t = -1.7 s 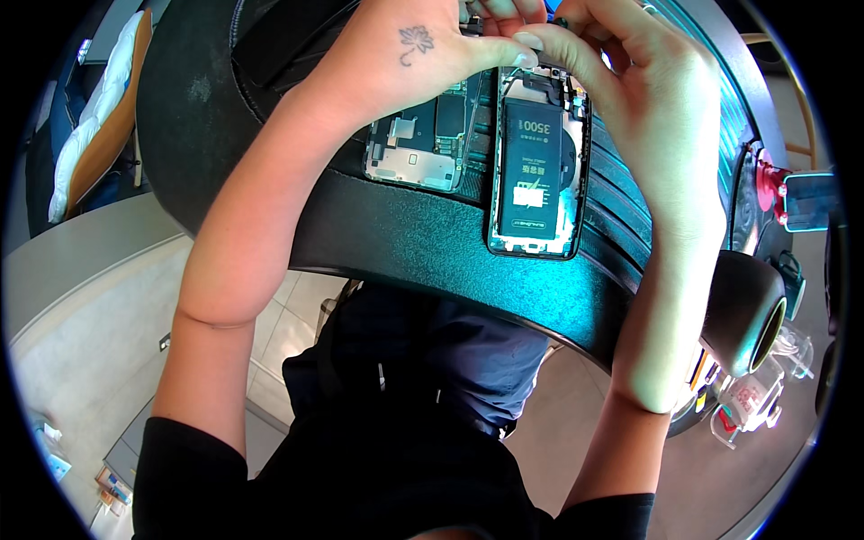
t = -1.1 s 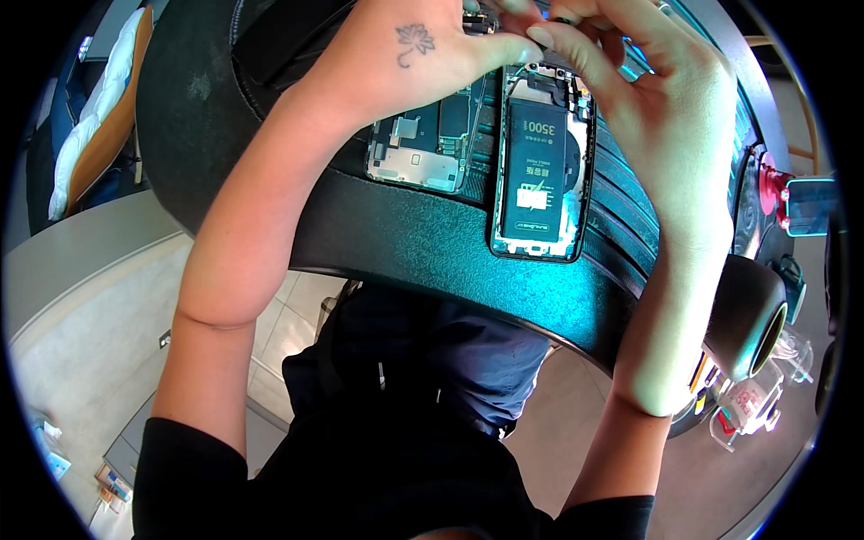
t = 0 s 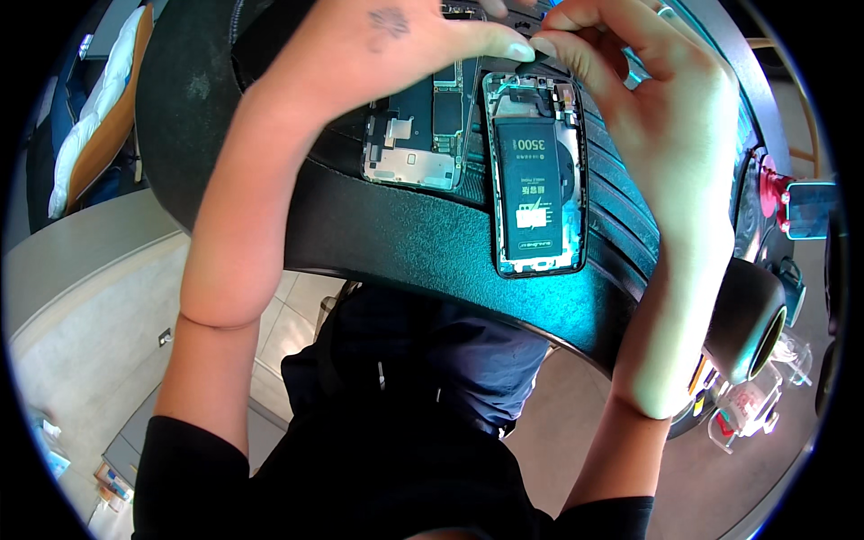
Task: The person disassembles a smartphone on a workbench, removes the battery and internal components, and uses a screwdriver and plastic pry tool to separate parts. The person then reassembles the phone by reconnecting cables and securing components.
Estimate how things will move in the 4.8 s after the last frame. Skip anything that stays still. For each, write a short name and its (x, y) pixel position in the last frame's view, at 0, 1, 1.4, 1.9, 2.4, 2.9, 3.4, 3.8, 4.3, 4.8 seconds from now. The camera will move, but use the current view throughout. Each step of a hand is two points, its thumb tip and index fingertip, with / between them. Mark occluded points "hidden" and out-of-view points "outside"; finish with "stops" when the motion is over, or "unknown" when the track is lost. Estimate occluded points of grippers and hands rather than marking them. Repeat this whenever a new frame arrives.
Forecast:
open phone chassis with battery: (536, 175) (536, 175) (536, 175) (536, 175) (536, 175) (536, 175) (536, 175) (536, 175) (530, 150) (530, 155)
slim black screwdriver: hidden hidden hidden hidden (647, 139) (693, 112) (684, 109) (683, 121) hidden hidden
left hand: (524, 57)/outside (514, 345)/(528, 333) (498, 406)/(507, 390) (502, 376)/(508, 367) (508, 381)/(513, 374) (500, 290)/(504, 277) (405, 142)/(407, 119) (409, 137)/(408, 121) (462, 132)/(484, 91) (449, 223)/(457, 193)
right hand: (565, 45)/(578, 36) (830, 290)/(808, 309) unknown

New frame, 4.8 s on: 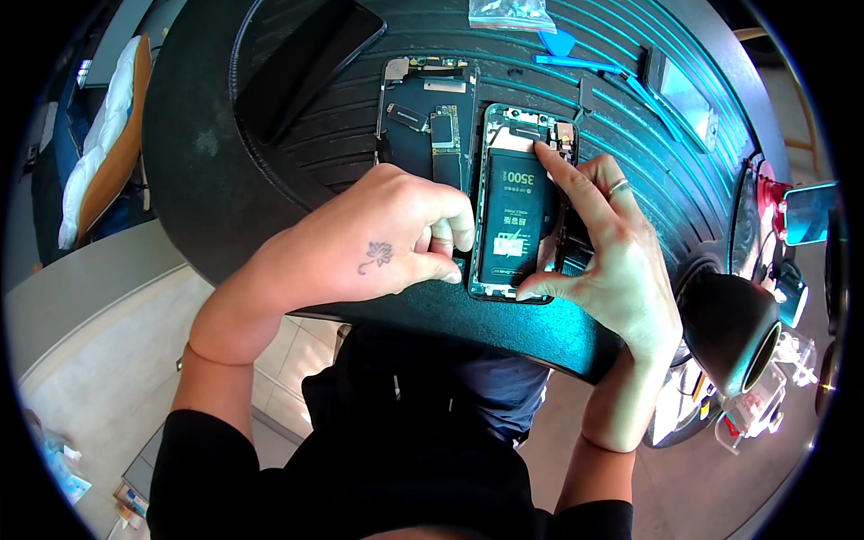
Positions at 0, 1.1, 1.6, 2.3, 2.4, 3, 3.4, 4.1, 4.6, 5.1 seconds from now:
narrow logic board: (445, 146) (445, 146) (445, 146) (445, 146) (445, 146) (445, 146) (445, 146) (445, 146) (451, 179) (581, 202)
slim black screwdriver: hidden hidden hidden hidden hidden hidden hidden (666, 189) (664, 189) (650, 198)
left hand: (451, 273)/(456, 246) (455, 287)/(449, 263) (470, 247)/(465, 231) (473, 234)/(472, 221) (473, 233)/(473, 217) (402, 144)/(401, 140) (404, 178)/(412, 169) (412, 192)/(435, 99) (444, 158)/(455, 126) (590, 159)/(591, 142)
right hand: (533, 286)/(546, 155) (524, 281)/(533, 146) (632, 190)/(647, 168) (516, 259)/(540, 155) (529, 242)/(566, 152) (664, 165)/(668, 149) (651, 169)/(653, 151) (632, 168)/(635, 157) (629, 165)/(629, 158) (607, 182)/(595, 179)

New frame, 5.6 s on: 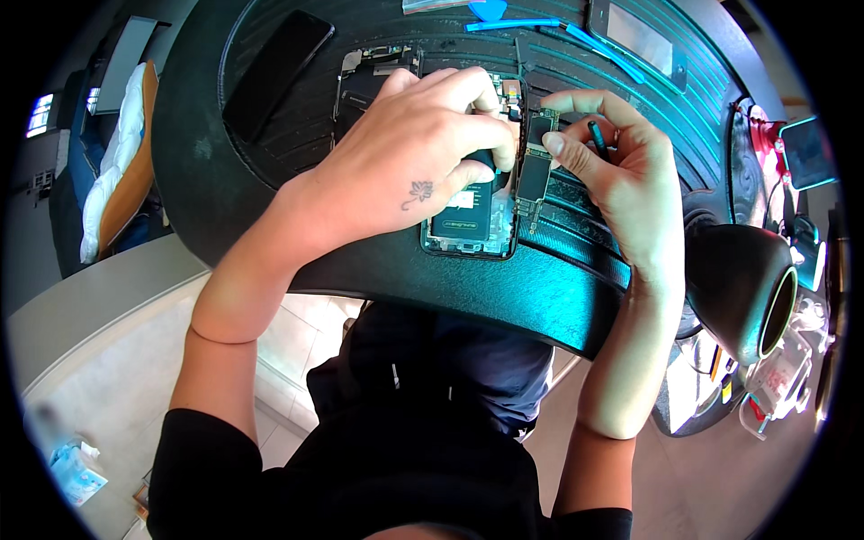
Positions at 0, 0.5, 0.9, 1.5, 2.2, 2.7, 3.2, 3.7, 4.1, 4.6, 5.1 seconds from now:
narrow logic board: (536, 165) (514, 169) (521, 179) (539, 157) (538, 163) (536, 171) (541, 187) (540, 186) (561, 148) (514, 169) (504, 177)
slim black screwdriver: (598, 139) (578, 141) (584, 139) (633, 130) (623, 124) (623, 131) (621, 128) (625, 128) (655, 121) (594, 125) (584, 127)
left hand: (477, 172)/(490, 163) (474, 167)/(485, 168) (480, 172)/(490, 157) (513, 181)/(506, 162) (509, 174)/(511, 171) (517, 190)/(507, 185) (520, 176)/(532, 194) (516, 200)/(520, 197) (471, 147)/(489, 133) (464, 172)/(478, 166) (477, 180)/(478, 168)
right hand: (548, 142)/(550, 109) (526, 149)/(530, 113) (533, 146)/(538, 122) (602, 120)/(578, 82) (575, 118)/(562, 89) (568, 125)/(560, 92) (567, 121)/(565, 118) (565, 116)/(563, 115) (607, 97)/(598, 92) (545, 123)/(534, 108) (529, 128)/(528, 116)

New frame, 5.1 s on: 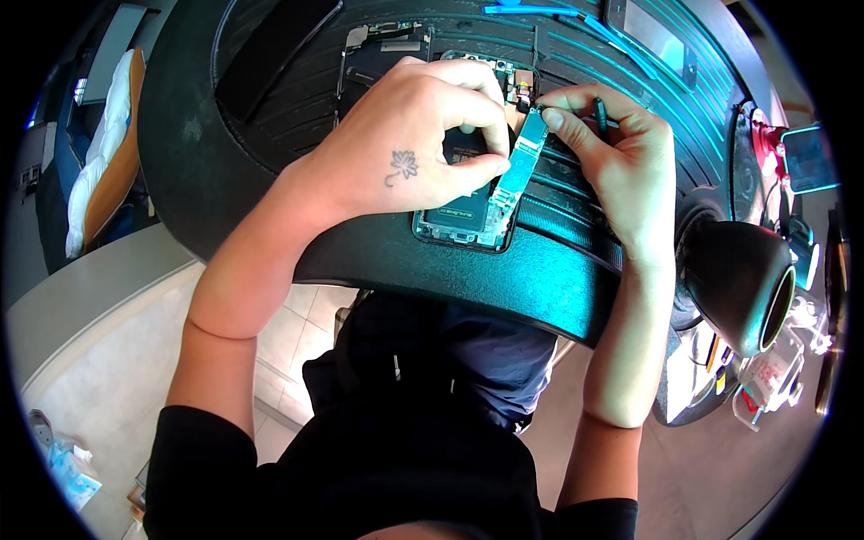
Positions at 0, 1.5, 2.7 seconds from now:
slim black screwdriver: (601, 117) (565, 150) (566, 158)
right hand: (546, 115)/(544, 103) (517, 228)/(542, 117) (516, 227)/(534, 109)

